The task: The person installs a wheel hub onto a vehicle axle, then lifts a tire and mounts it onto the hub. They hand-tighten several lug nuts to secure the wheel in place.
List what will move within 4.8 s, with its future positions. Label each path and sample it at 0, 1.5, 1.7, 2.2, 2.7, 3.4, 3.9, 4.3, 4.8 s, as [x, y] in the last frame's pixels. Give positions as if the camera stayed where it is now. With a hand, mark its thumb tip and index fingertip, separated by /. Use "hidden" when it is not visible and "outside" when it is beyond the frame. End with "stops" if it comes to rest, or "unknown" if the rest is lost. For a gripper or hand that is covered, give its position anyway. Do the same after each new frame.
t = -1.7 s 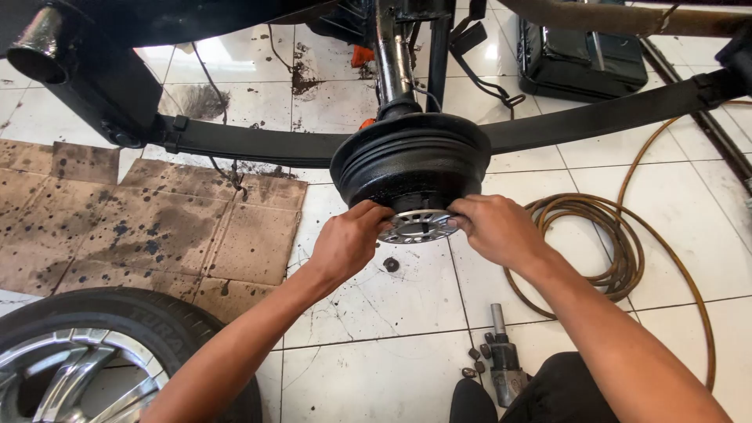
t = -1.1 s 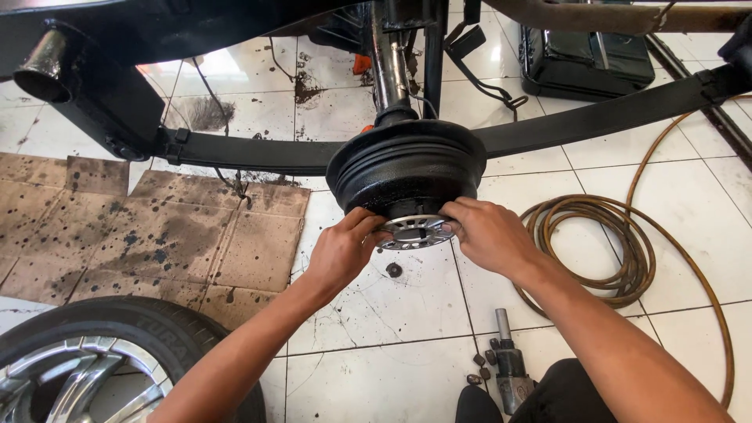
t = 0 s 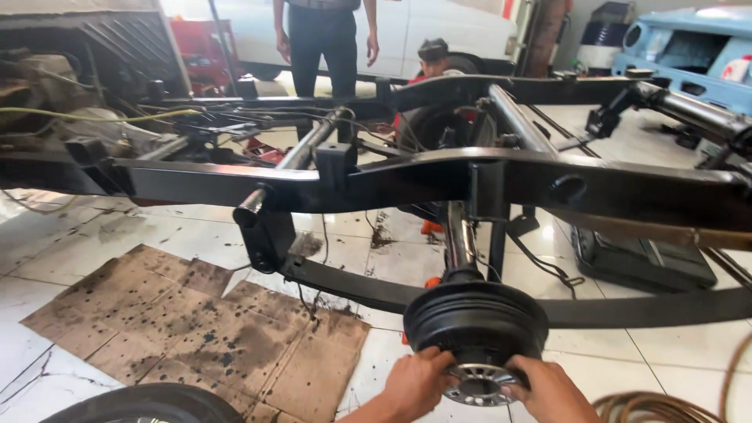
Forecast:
right hand: [504, 388]/[509, 368] [475, 401]/[473, 393] [477, 399]/[475, 388] [479, 402]/[477, 395] [480, 401]/[478, 403] [522, 410]/[527, 409] [530, 403]/[536, 402] [519, 404]/[531, 410] [520, 405]/[527, 406]

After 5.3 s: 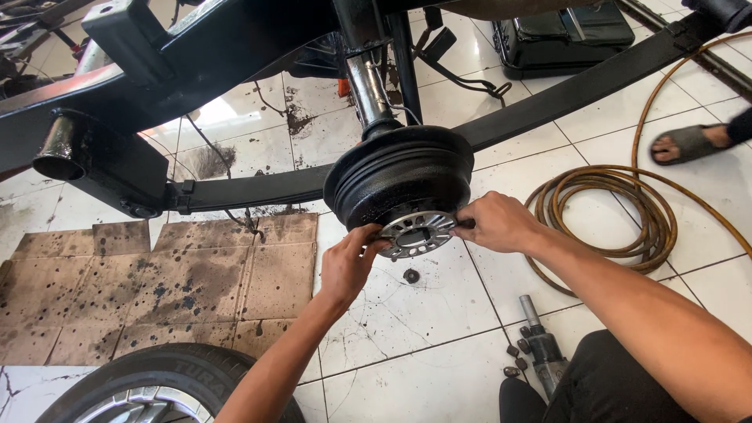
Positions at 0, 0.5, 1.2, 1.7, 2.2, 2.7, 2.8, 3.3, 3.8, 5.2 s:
silver slotted wheel spacer: [417, 234] [413, 230] [410, 235] [395, 236] stops
left hand: [387, 243]/[377, 228] [388, 258]/[382, 247] [398, 259]/[390, 247] [388, 268]/[376, 259] [336, 295]/[332, 292] [305, 326]/[297, 331] [310, 317]/[300, 319] [316, 310]/[309, 311] stops
right hand: [456, 234]/[460, 230] [452, 232]/[456, 229] [452, 233]/[458, 228] [475, 313]/[481, 294] [507, 277]/[509, 269] [498, 275]/[500, 265] [496, 276]/[497, 267] [497, 274]/[499, 263] [497, 275]/[500, 266] [491, 278]/[494, 271]

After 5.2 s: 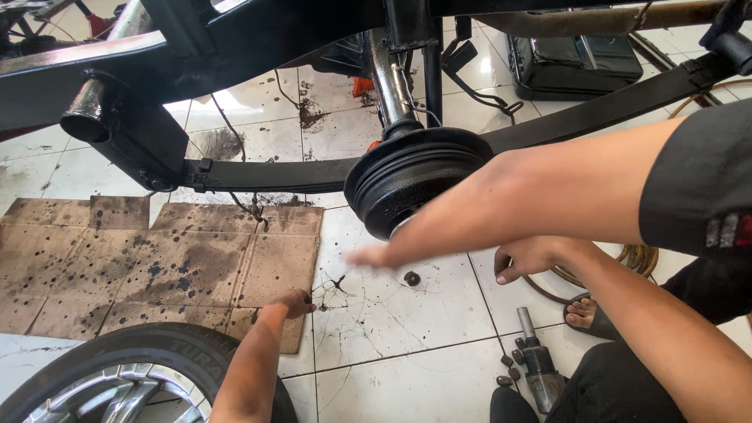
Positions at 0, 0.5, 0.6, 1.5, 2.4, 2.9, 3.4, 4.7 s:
silver slotted wheel spacer: [402, 227] [402, 227] [402, 227] [425, 228] [427, 227] [416, 230] [424, 224] [426, 233]
left hand: [316, 307]/[307, 305] [316, 307]/[308, 304] [316, 307]/[307, 303] [401, 239]/[342, 190] [401, 234]/[346, 186] [399, 241]/[345, 188] [411, 224]/[367, 155] [408, 236]/[351, 184]
right hand: [500, 282]/[501, 276] [500, 283]/[500, 274] [494, 275]/[498, 266] [477, 230]/[464, 225] [471, 226]/[464, 221] [474, 220]/[484, 212] [470, 217]/[479, 184] [450, 231]/[477, 210]

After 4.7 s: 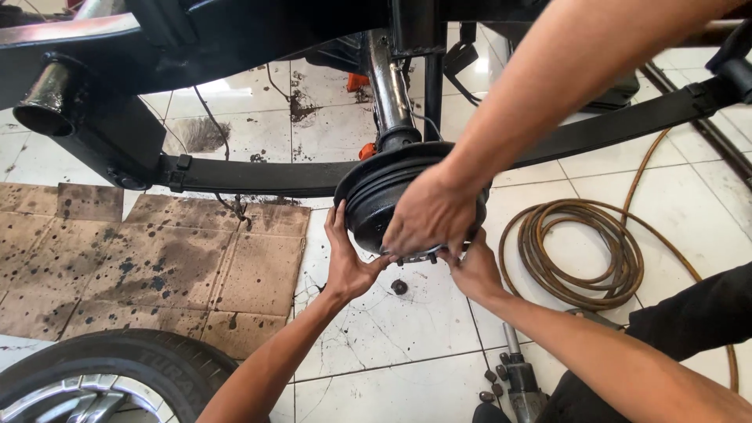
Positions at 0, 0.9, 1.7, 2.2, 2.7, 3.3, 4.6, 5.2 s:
silver slotted wheel spacer: [416, 253] [416, 239] [408, 237] [426, 238] [428, 241] [417, 238] [407, 243] [399, 243]
left hand: [396, 257]/[337, 200] [395, 258]/[335, 203] [383, 256]/[336, 206] [397, 262]/[335, 203] [399, 257]/[332, 202] [392, 256]/[332, 202] [389, 258]/[320, 203] [395, 253]/[325, 200]
right hand: [441, 251]/[470, 228] [438, 265]/[445, 248] [441, 256]/[453, 237] [434, 253]/[464, 227] [432, 250]/[465, 224] [438, 254]/[495, 175] [404, 246]/[442, 184] [385, 233]/[417, 172]

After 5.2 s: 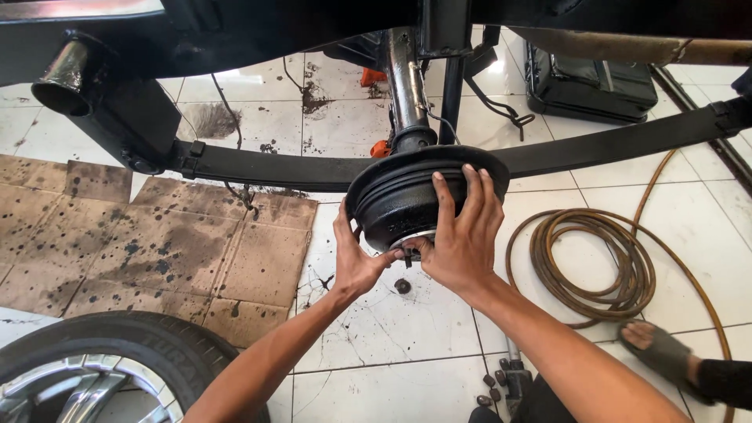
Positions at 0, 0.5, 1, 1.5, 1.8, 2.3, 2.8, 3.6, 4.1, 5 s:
silver slotted wheel spacer: [414, 243] [431, 237] [424, 239] [424, 242] [427, 240] [424, 246] [429, 239] [429, 243] [430, 242] [431, 252]
left hand: [408, 253]/[340, 195] [407, 262]/[337, 197] [415, 255]/[335, 199] [417, 258]/[336, 201] [410, 260]/[333, 199] [412, 257]/[335, 196] [410, 257]/[340, 189] [417, 256]/[360, 191] [408, 267]/[352, 209] [432, 267]/[354, 219]
right hand: [401, 232]/[439, 172] [448, 263]/[460, 177] [449, 252]/[503, 183] [450, 252]/[506, 187] [467, 257]/[513, 172] [443, 247]/[486, 163] [449, 256]/[492, 165] [449, 254]/[481, 171] [454, 262]/[515, 189] [444, 255]/[512, 207]

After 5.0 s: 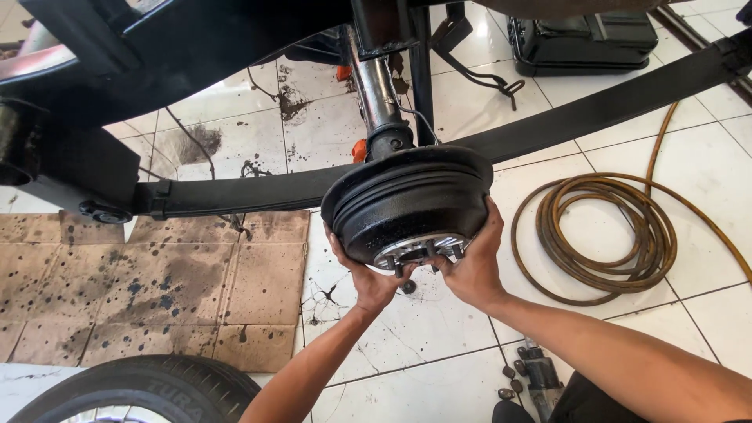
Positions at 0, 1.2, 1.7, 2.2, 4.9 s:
tire with chrome rim: [129, 401] [129, 401] [129, 401] [129, 401] outside
left hand: [419, 270]/[332, 234] [317, 305]/[310, 291] [368, 298]/[349, 320] [338, 304]/[323, 313] unknown
right hand: [430, 256]/[491, 199] [465, 252]/[507, 187] [471, 354]/[483, 322] outside/[385, 422] outside

